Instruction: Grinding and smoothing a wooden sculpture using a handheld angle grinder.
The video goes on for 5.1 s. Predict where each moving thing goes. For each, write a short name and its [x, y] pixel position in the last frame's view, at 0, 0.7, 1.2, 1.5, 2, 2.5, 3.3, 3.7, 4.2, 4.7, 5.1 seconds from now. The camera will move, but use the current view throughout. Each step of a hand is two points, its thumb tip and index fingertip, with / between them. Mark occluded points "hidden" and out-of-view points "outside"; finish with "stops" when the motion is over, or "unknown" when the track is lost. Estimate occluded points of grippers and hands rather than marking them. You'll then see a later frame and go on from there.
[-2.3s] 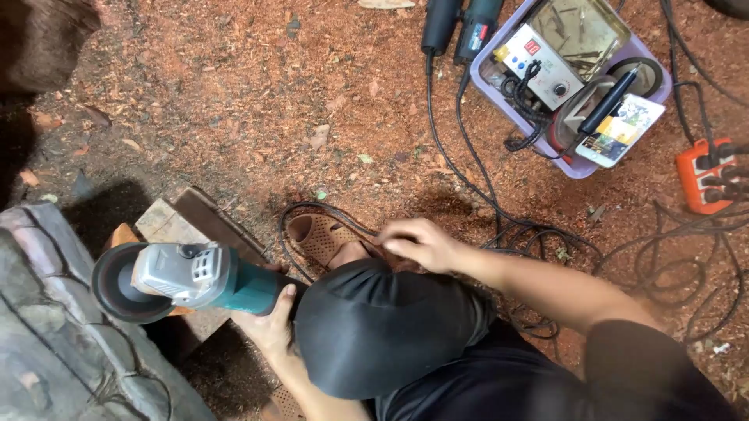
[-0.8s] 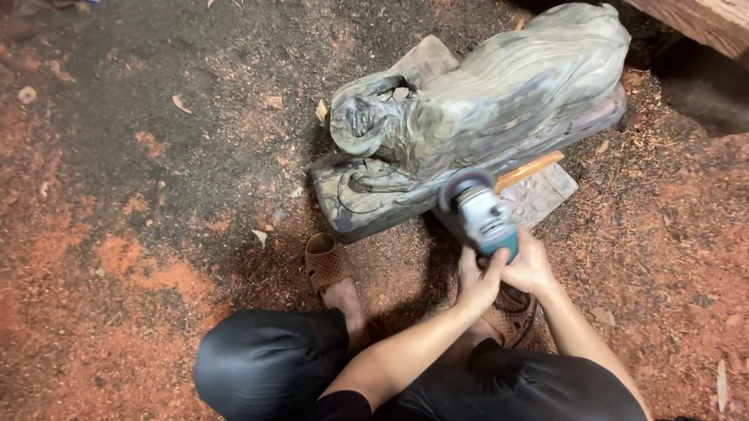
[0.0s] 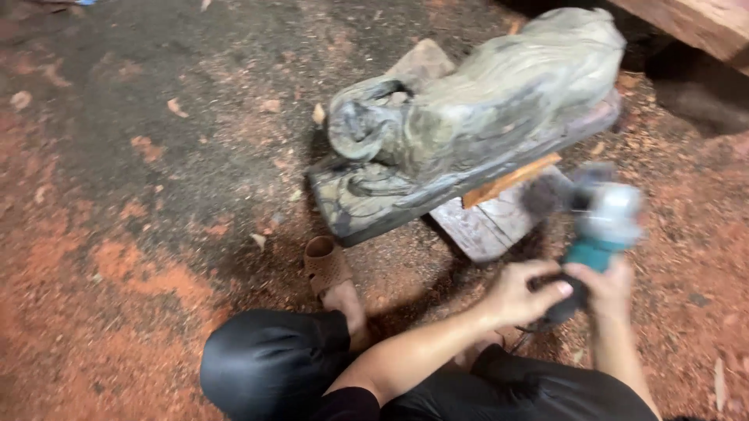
teal angle grinder: [594, 243] [692, 302] [544, 262] [584, 273] [608, 280] [605, 280] [616, 288] [629, 289] [626, 282] [603, 268] [604, 270]
carved wooden buffalo sculpture: [468, 123] [468, 123] [474, 118] [480, 116] [489, 107] [485, 111] [502, 113] [469, 123] [478, 122] [474, 107] [472, 109]
left hand: [561, 291]/[559, 269] [488, 217]/[486, 224] [338, 179]/[341, 77] [372, 157]/[346, 94] [379, 159]/[327, 98] [371, 157]/[367, 106] [448, 160]/[433, 83] [469, 155]/[477, 40] [466, 148]/[485, 36] [383, 220]/[374, 178] [376, 209]/[386, 162]
right hand: [573, 269]/[585, 246] [667, 314]/[691, 287] [523, 289]/[546, 265] [560, 294]/[580, 267] [587, 299]/[609, 271] [584, 301]/[601, 269] [595, 306]/[613, 278] [603, 310]/[621, 275] [605, 301]/[619, 265] [596, 281]/[620, 246] [586, 289]/[605, 256]

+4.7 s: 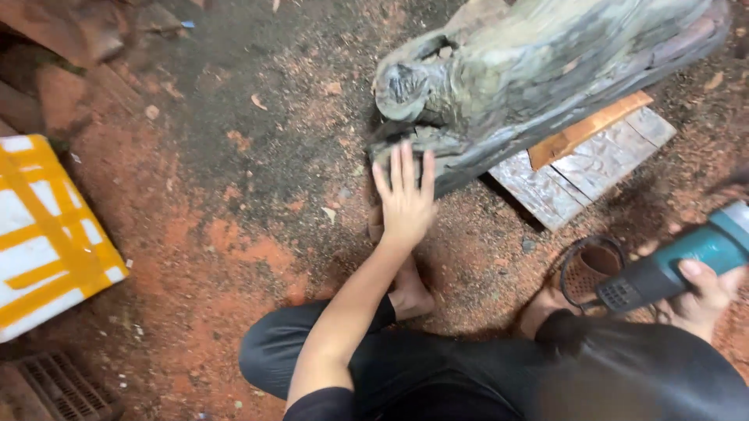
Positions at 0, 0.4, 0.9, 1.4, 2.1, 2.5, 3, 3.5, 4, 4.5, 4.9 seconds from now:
teal angle grinder: [696, 255] [697, 256] [702, 265] [622, 222] [605, 171] [578, 179] [680, 144] [650, 149] [599, 166] [730, 113] [715, 124]
carved wooden buffalo sculpture: [541, 76] [540, 79] [547, 64] [535, 61] [526, 56] [518, 58] [520, 57] [520, 57] [513, 51] stops
left hand: [436, 197]/[427, 152] [430, 186]/[440, 136] [410, 182]/[417, 104] [409, 189]/[410, 107] [411, 188]/[411, 101] [409, 186]/[411, 97] [408, 183]/[410, 96] stops
right hand: [687, 269]/[723, 230] [672, 276]/[700, 240] [684, 287]/[726, 242] [587, 254]/[640, 198] [564, 195]/[615, 158] [544, 207]/[592, 172] [621, 164]/[680, 137] [598, 172]/[659, 139] [563, 192]/[613, 159] [670, 138]/[740, 111] [651, 144]/[717, 119]

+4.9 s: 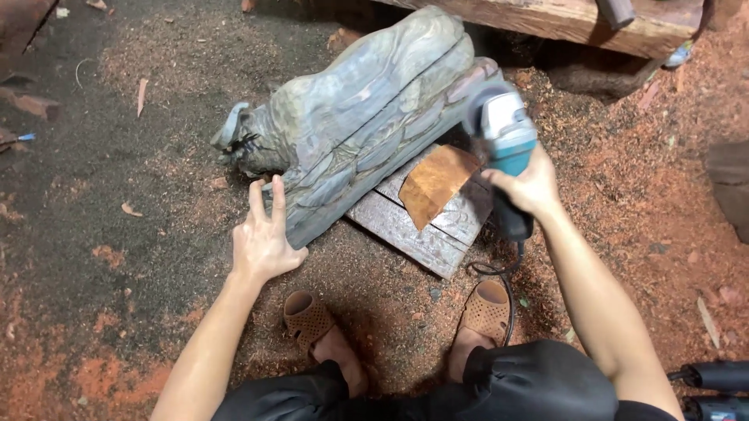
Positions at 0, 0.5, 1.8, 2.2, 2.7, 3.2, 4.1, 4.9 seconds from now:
teal angle grinder: [509, 152] [514, 148] [512, 147] [552, 120] [551, 118] [541, 130] [456, 193] [386, 167]
carved wooden buffalo sculpture: [357, 122] [354, 124] [360, 120] [358, 118] [361, 117] [359, 118] [371, 108] [358, 125]
left hand: [298, 251]/[275, 173] [297, 251]/[273, 174] [301, 247]/[277, 170] [302, 247]/[275, 170] [303, 246]/[278, 170] [302, 247]/[277, 170] [306, 240]/[272, 166] [303, 249]/[258, 179]
right hand: [478, 173]/[510, 148] [482, 169]/[510, 147] [488, 175]/[513, 145] [516, 139]/[547, 114] [518, 134]/[544, 112] [509, 151]/[535, 126] [445, 221]/[459, 149] [378, 203]/[396, 155]

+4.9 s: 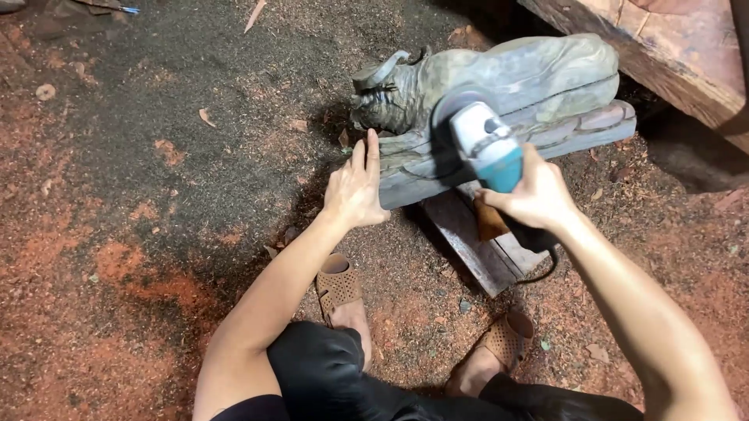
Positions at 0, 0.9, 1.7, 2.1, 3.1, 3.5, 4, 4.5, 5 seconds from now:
teal angle grinder: [496, 164] [514, 141] [510, 141] [509, 151] [541, 128] [510, 144] [540, 135] [568, 141] [570, 140]
carved wooden buffalo sculpture: [491, 115] [484, 118] [479, 121] [473, 125] [481, 116] [487, 121] stops
right hand: [477, 194]/[507, 157] [482, 167]/[517, 137] [479, 166]/[519, 133] [477, 175]/[519, 146] [509, 143]/[547, 118] [483, 170]/[519, 140] [518, 158]/[551, 131] [538, 156]/[571, 132] [538, 152]/[571, 129]

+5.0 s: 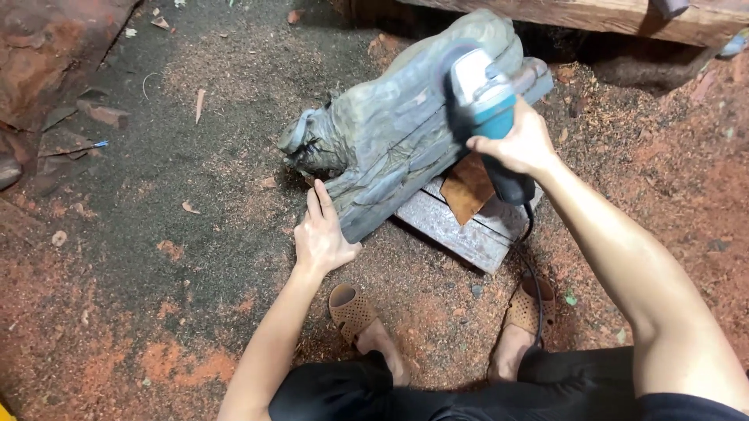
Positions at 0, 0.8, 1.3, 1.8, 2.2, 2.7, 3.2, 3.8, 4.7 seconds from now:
teal angle grinder: [491, 117] [443, 155] [457, 152] [483, 127] [436, 133] [471, 122] [530, 103] [516, 108] [408, 160]
carved wooden buffalo sculpture: [412, 124] [407, 126] [405, 134] [401, 142] [405, 135] [403, 137] [403, 138] [393, 128] [405, 116]
left hand: [353, 246]/[316, 181] [347, 248]/[310, 182] [348, 250]/[312, 184] [347, 253]/[311, 189] [346, 252]/[313, 189] [346, 251]/[311, 188] [345, 250]/[314, 188] [339, 245]/[302, 179] [332, 236]/[294, 194]
right hand: [465, 140]/[490, 105] [427, 183]/[452, 147] [434, 175]/[464, 142] [449, 148]/[474, 127] [420, 167]/[443, 130] [441, 149]/[471, 119] [497, 120]/[524, 99] [493, 128]/[525, 97] [403, 187]/[416, 142]

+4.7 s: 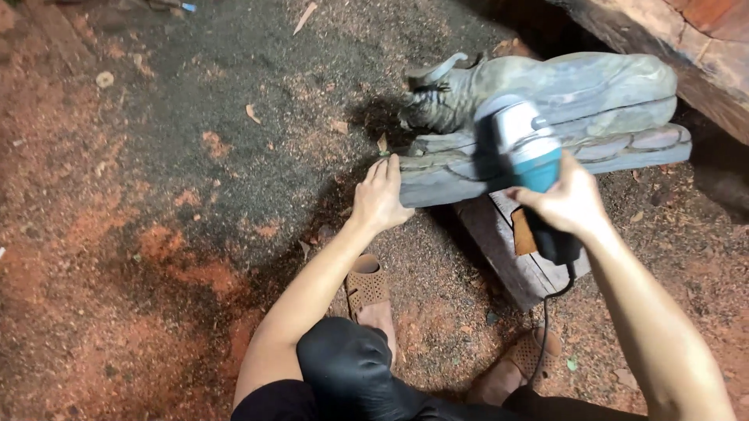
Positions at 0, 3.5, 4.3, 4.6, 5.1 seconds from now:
teal angle grinder: [534, 170] [589, 285] [619, 278] [567, 276] [523, 231]
carved wooden buffalo sculpture: [541, 126] [554, 164] stops
left hand: [407, 209]/[391, 154] [428, 172]/[385, 138] [422, 326]/[415, 302] [554, 327]/[544, 297] [553, 255]/[536, 257]
right hand: [518, 193]/[548, 156] [586, 311]/[625, 280] [592, 291]/[638, 280] [553, 293]/[589, 270] [512, 259]/[537, 228]

